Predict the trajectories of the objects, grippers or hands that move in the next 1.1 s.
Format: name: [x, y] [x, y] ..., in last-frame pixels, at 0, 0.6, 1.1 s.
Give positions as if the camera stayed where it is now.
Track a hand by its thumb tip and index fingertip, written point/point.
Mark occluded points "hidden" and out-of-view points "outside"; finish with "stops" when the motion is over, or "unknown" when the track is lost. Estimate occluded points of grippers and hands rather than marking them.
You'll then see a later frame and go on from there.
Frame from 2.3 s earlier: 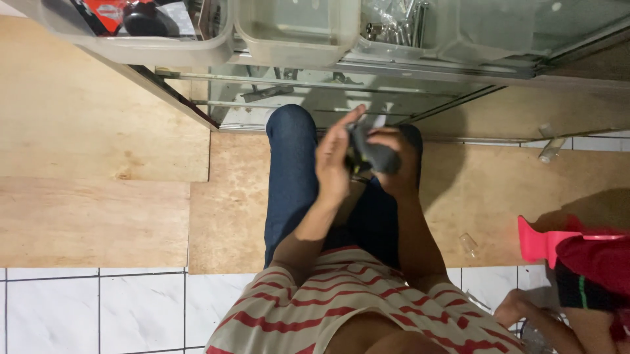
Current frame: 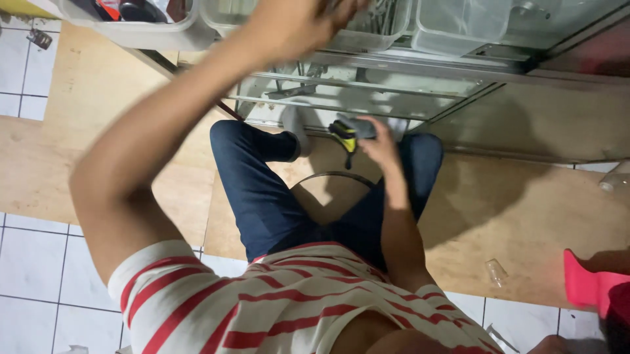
gray cloth: [360, 128] [362, 146] [349, 158]
black and yellow tool: [345, 137] [337, 123] [320, 138]
right hand: [362, 144]/[359, 121] [354, 151]/[359, 148] [347, 162]/[352, 164]

